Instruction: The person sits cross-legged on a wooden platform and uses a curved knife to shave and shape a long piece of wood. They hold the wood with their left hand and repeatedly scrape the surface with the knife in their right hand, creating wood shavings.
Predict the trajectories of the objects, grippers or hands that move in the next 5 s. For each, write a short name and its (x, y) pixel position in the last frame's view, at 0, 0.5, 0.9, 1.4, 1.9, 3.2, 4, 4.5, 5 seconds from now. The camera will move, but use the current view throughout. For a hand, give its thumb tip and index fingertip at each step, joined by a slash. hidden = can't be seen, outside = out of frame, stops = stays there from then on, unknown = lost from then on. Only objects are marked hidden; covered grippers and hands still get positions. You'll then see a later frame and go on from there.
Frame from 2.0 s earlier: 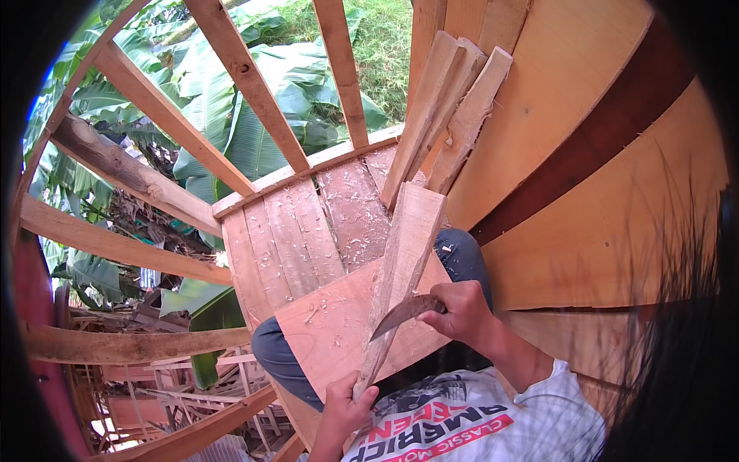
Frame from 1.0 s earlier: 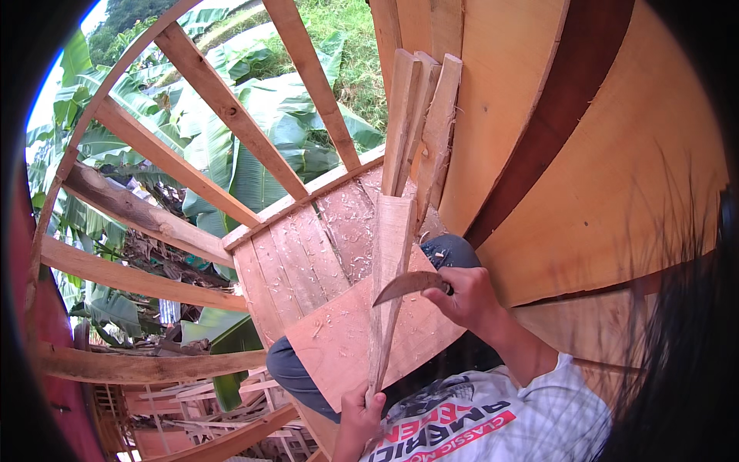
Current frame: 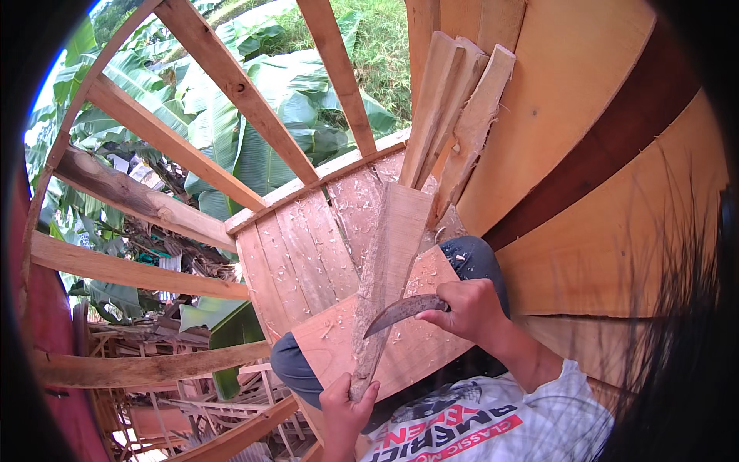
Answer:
long tapered piece of wood: (382, 281) (388, 278) (394, 286) (388, 288) (397, 291) (368, 281) (387, 282) (384, 298) (352, 310)
curved knife: (413, 305) (426, 263) (432, 261) (429, 272) (421, 260) (415, 276) (413, 317) (404, 307) (409, 310)
left hand: (373, 383)/(354, 392) (380, 387)/(358, 395) (388, 385)/(367, 392) (388, 385)/(368, 395) (389, 389)/(371, 390) (381, 363)/(385, 373) (407, 374)/(394, 364) (409, 383)/(398, 372) (384, 381)/(372, 372)
right hand: (419, 315)/(450, 303) (424, 289)/(456, 283) (431, 276)/(461, 270) (426, 292)/(457, 281) (421, 281)/(450, 274) (402, 302)/(403, 315) (409, 327)/(431, 321) (401, 325)/(433, 293) (401, 326)/(430, 310)

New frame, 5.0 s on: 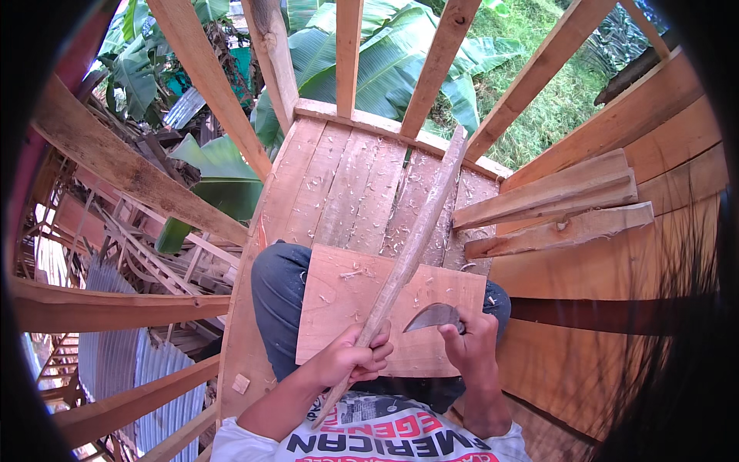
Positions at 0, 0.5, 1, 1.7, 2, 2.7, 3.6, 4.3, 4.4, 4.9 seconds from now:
long tapered piece of wood: (400, 277) (446, 326) (421, 294) (422, 287) (414, 294) (429, 303) (431, 312) (430, 318) (434, 317) (431, 324)
curved knife: (441, 314) (543, 251) (427, 305) (481, 249) (441, 311) (420, 319) (459, 295) (465, 292) (458, 300) (463, 300)
left hand: (379, 363)/(372, 346) (389, 400)/(388, 387) (387, 385)/(382, 370) (378, 391)/(379, 373) (374, 384)/(375, 367) (384, 393)/(385, 376) (382, 396)/(383, 380) (382, 399)/(385, 381) (383, 400)/(387, 381) (379, 405)/(382, 386)
right hand: (431, 324)/(453, 326) (533, 256)/(529, 280) (423, 312)/(453, 310) (475, 266)/(489, 285) (434, 318)/(457, 319) (438, 308)/(459, 311) (449, 308)/(462, 317) (450, 308)/(470, 315) (451, 310)/(467, 317) (465, 309)/(470, 317)

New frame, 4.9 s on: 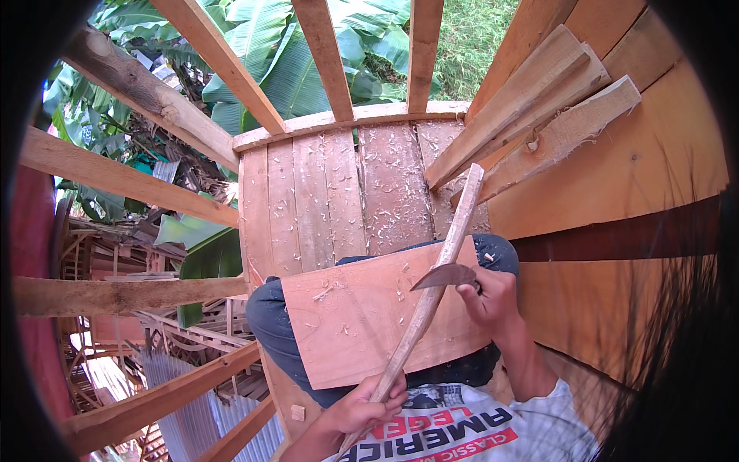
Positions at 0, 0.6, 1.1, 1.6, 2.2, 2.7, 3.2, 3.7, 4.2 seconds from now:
long tapered piece of wood: (423, 314) (409, 304) (408, 312) (419, 313) (410, 315) (407, 310) (401, 303) (400, 312) (404, 316)
curved knife: (453, 274) (438, 300) (432, 304) (403, 360) (422, 316) (404, 351) (405, 334) (438, 283) (432, 287)
left hand: (390, 412)/(389, 393) (363, 412)/(371, 393) (351, 414)/(359, 398) (351, 414)/(360, 398) (350, 412)/(360, 397) (347, 411)/(358, 393) (346, 411)/(356, 392) (355, 410)/(364, 392) (355, 411)/(364, 393)
right hand: (456, 285)/(470, 287) (442, 360)/(444, 356) (445, 343)/(445, 353) (435, 365)/(435, 370) (437, 356)/(442, 349) (433, 376)/(420, 362) (430, 369)/(417, 356) (440, 344)/(431, 335) (440, 346)/(436, 338)

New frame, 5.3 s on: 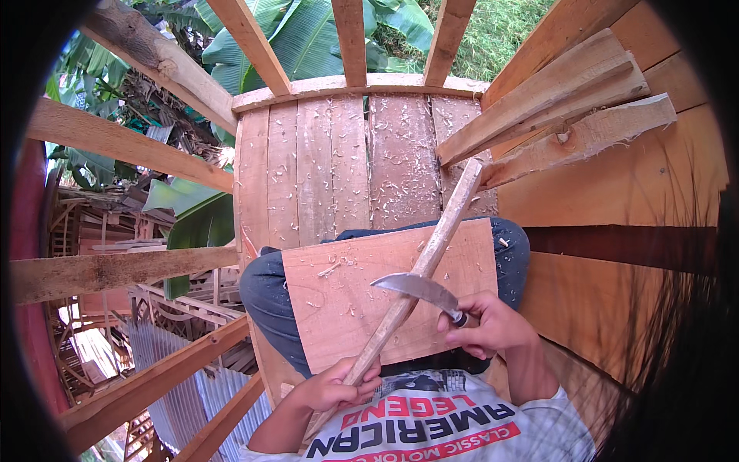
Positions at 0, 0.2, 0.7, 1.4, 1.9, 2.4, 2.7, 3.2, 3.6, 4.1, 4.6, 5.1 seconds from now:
long tapered piece of wood: (404, 304) (414, 295) (407, 301) (404, 294) (411, 295) (418, 296) (403, 293) (403, 290) (413, 287) (407, 286) (406, 292) (414, 287)
curved knife: (431, 292) (422, 313) (437, 283) (445, 289) (430, 304) (450, 276) (511, 253) (425, 289) (431, 305) (422, 300) (445, 268) (454, 260)
right hand: (445, 339)/(435, 331) (446, 345)/(436, 337) (452, 331)/(444, 322) (451, 337)/(446, 329) (445, 339)/(442, 330) (445, 308)/(449, 306) (475, 305)/(479, 302) (444, 313)/(447, 307) (460, 341)/(449, 330) (456, 321)/(445, 313) (456, 321)/(447, 315) (467, 292)/(464, 281)

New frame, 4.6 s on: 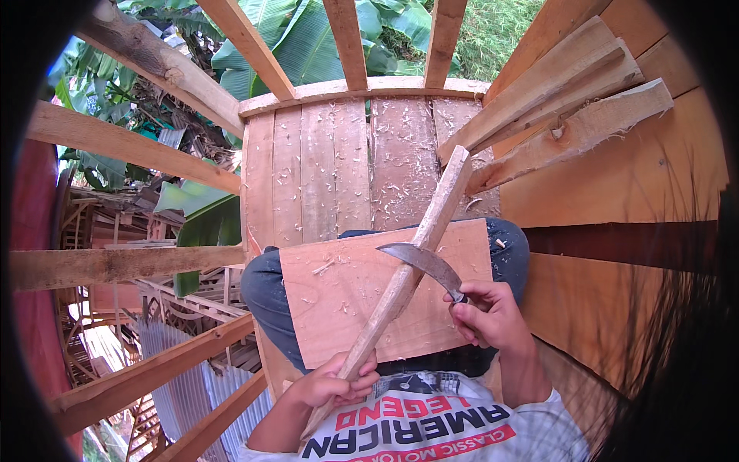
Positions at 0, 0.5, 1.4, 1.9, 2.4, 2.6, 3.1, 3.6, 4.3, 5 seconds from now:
curved knife: (438, 268) (447, 260) (493, 215) (436, 266) (432, 268) (433, 266) (414, 298) (417, 294) (444, 256) (448, 255)
right hand: (449, 321)/(439, 315) (461, 293)/(458, 281) (473, 287)/(465, 281) (449, 313)/(439, 307) (449, 309)/(441, 304) (443, 320)/(435, 316) (445, 320)/(435, 317) (452, 301)/(443, 299) (456, 296)/(449, 288) (451, 304)/(444, 299)

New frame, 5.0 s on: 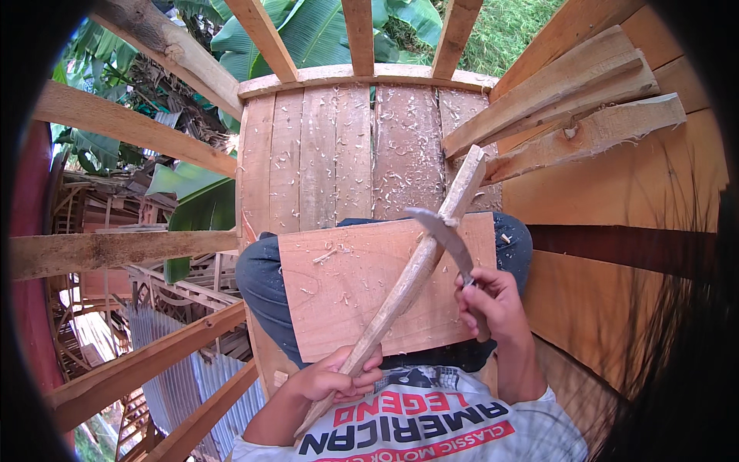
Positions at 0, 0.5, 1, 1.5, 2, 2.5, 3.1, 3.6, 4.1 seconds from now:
long tapered piece of wood: (408, 289) (408, 292) (405, 293) (387, 285) (401, 271) (412, 298) (391, 278) (360, 284) (369, 286)
curved knife: (455, 247) (461, 244) (431, 274) (469, 248) (420, 289) (499, 211) (417, 263) (472, 230) (486, 216)
left hand: (355, 390)/(365, 367) (352, 391)/(363, 370) (349, 393)/(358, 372) (339, 391)/(351, 367) (355, 384)/(359, 365) (361, 391)/(356, 381) (353, 393)/(351, 375) (338, 400)/(334, 382) (343, 409)/(340, 389)
right hand: (457, 297)/(449, 292) (461, 300)/(451, 298) (459, 302)/(451, 300) (477, 293)/(469, 290) (428, 307)/(446, 302) (482, 242)/(504, 252) (417, 282)/(461, 273) (466, 247)/(491, 252) (485, 230)/(504, 243)

